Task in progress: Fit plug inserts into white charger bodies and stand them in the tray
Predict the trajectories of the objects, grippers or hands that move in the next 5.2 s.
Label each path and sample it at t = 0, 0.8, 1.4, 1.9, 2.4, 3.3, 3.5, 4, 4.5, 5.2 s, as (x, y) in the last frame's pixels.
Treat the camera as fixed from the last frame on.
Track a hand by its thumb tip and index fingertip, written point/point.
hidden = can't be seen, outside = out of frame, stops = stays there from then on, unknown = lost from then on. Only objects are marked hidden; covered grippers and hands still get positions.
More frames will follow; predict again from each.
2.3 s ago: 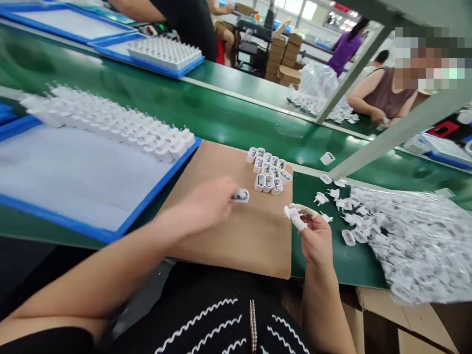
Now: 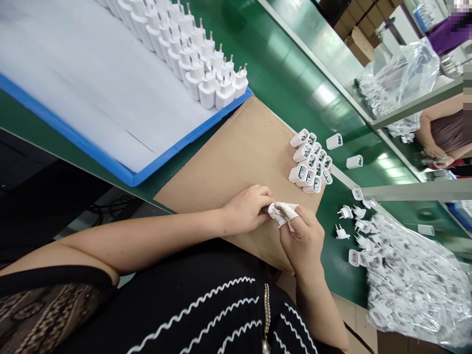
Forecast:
white charger body: (274, 210) (273, 209) (272, 208) (187, 100) (217, 104) hidden hidden hidden hidden hidden
white two-pin plug insert: (278, 210) (279, 210) (277, 208) (184, 88) (218, 92) hidden hidden hidden hidden hidden
white charger body: (334, 142) (334, 142) (334, 142) (334, 142) (334, 142) (299, 174) (284, 218) (274, 212) (274, 211) (177, 85)
white two-pin plug insert: hidden hidden hidden hidden (345, 229) (333, 231) (306, 220) (280, 212) (279, 211) (174, 72)
left hand: (271, 214)/(273, 214) (269, 213)/(272, 213) (276, 215)/(272, 211) (198, 115)/(193, 103) (238, 117)/(224, 77) (297, 192)/(307, 185) (279, 221)/(293, 215) (276, 220)/(277, 215) (275, 218)/(275, 214) (186, 89)/(183, 87)
right hand: (288, 216)/(277, 214) (294, 218)/(281, 215) (291, 216)/(283, 222) (350, 223)/(375, 220) (348, 229)/(351, 227) (340, 231)/(335, 222) (310, 225)/(312, 214) (291, 220)/(278, 212) (294, 220)/(280, 220) (338, 226)/(345, 222)

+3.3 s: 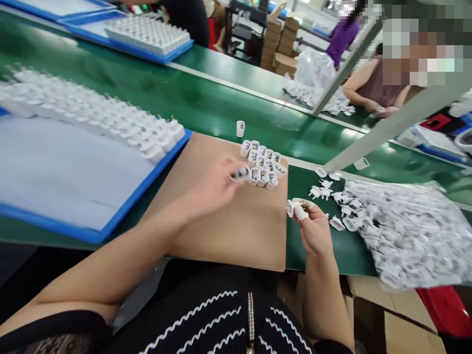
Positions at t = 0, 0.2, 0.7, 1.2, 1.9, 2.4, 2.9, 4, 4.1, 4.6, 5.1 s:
white charger body: (240, 174) (241, 215) (232, 213) (233, 212) (108, 146) hidden hidden hidden hidden hidden hidden
white two-pin plug insert: (292, 208) (265, 209) (239, 212) (239, 211) (114, 140) hidden hidden hidden hidden hidden hidden
white charger body: (240, 128) (240, 128) (240, 128) (240, 128) (240, 128) hidden hidden hidden hidden (206, 208) (180, 209)
white two-pin plug insert: hidden hidden hidden hidden hidden (314, 213) (313, 207) (323, 209) (314, 206) (249, 209) (214, 210)
white charger body: hidden hidden hidden hidden (329, 148) (329, 148) (329, 148) (232, 186) stops
left hand: (241, 188)/(251, 179) (242, 220)/(254, 210) (242, 221)/(242, 216) (242, 220)/(241, 216) (127, 148)/(127, 148) (213, 103)/(193, 87) (264, 114)/(251, 114) (235, 194)/(232, 183) (230, 197)/(233, 180) (223, 211)/(223, 207) (221, 217)/(221, 210)
right hand: (294, 205)/(293, 201) (269, 211)/(268, 202) (252, 215)/(236, 212) (254, 213)/(241, 219) (316, 205)/(323, 199) (313, 211)/(314, 205) (312, 207)/(311, 199) (324, 208)/(323, 196) (313, 207)/(314, 195) (245, 210)/(248, 202) (228, 209)/(214, 201)

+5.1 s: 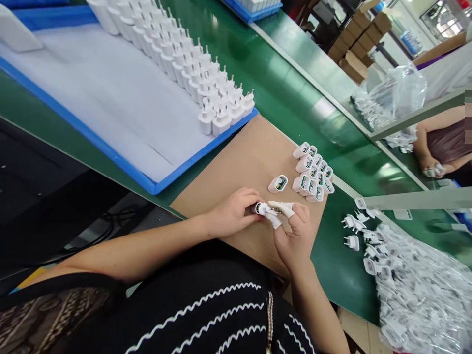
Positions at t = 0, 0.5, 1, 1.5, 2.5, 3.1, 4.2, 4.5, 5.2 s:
white charger body: (260, 208) (260, 209) (168, 116) (212, 130) hidden hidden hidden hidden hidden
white two-pin plug insert: (265, 209) (264, 210) (178, 109) (199, 109) hidden hidden hidden hidden hidden
white charger body: (278, 184) (278, 184) (278, 184) (278, 184) (279, 218) (275, 216) (142, 87) (181, 104) hidden
white two-pin plug insert: hidden hidden hidden hidden (299, 237) (280, 216) (132, 74) (181, 95) hidden
white two-pin plug insert: hidden hidden hidden hidden hidden hidden (346, 226) (344, 227) (337, 228)
left hand: (264, 217)/(266, 210) (263, 216)/(265, 211) (202, 139)/(194, 121) (219, 142)/(211, 104) (278, 225)/(281, 218) (276, 223)/(279, 219) (163, 112)/(145, 85) (184, 113)/(176, 111) unknown
right hand: (278, 214)/(270, 202) (279, 215)/(269, 213) (333, 236)/(353, 229) unknown

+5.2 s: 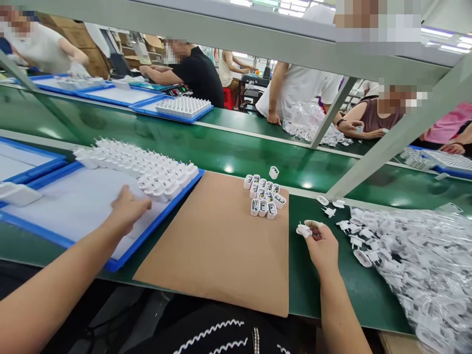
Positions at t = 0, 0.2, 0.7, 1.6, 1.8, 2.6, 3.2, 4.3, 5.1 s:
white charger body: (274, 172) (274, 172) (260, 176) (241, 243) (242, 242) (152, 205) hidden hidden hidden
white two-pin plug insert: (303, 230) (301, 229) (303, 233) (244, 242) (242, 240) (161, 200) hidden hidden hidden
white charger body: (254, 207) (254, 207) (254, 207) (254, 207) (254, 207) (254, 207) (254, 207) (238, 242) (235, 242)
white two-pin plug insert: hidden hidden hidden (299, 224) (299, 224) (309, 227) (310, 237) (232, 240) (228, 240)
right hand: (303, 228)/(305, 223) (301, 227)/(301, 223) (303, 225)/(304, 220) (255, 244)/(244, 239) (252, 242)/(240, 241) (298, 233)/(306, 217) (308, 235)/(313, 223) (251, 243)/(244, 233) (249, 242)/(236, 239)

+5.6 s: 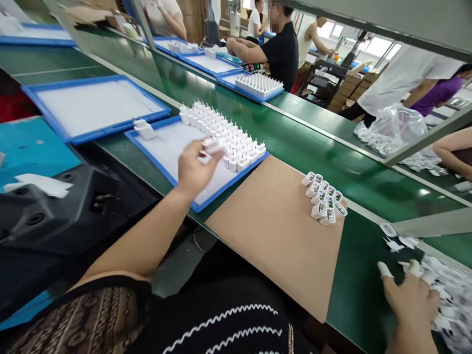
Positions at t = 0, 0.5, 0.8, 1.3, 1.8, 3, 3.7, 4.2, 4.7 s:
white charger body: (319, 210) (319, 210) (319, 210) (311, 217) (293, 237) (199, 132) hidden hidden hidden
white two-pin plug insert: hidden (388, 266) (366, 254) (341, 259) (300, 237) (199, 127) hidden hidden hidden
white charger body: hidden hidden (394, 213) (394, 213) (394, 213) (394, 213) (394, 213) (345, 229) (300, 242)
white two-pin plug insert: hidden hidden hidden hidden hidden (378, 246) hidden hidden (337, 245)
right hand: (381, 260)/(402, 255) (389, 271)/(395, 266) (377, 254)/(379, 248) (348, 263)/(350, 252) (311, 244)/(303, 230) (378, 244)/(381, 238) unknown

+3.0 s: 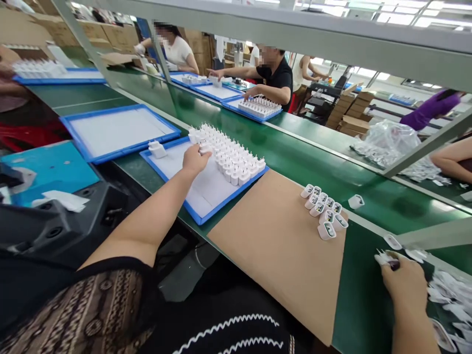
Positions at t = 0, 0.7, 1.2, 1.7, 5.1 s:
white charger body: (356, 202) (356, 202) (327, 229) (301, 253) (295, 220)
white two-pin plug insert: (383, 259) hidden hidden (338, 256) hidden

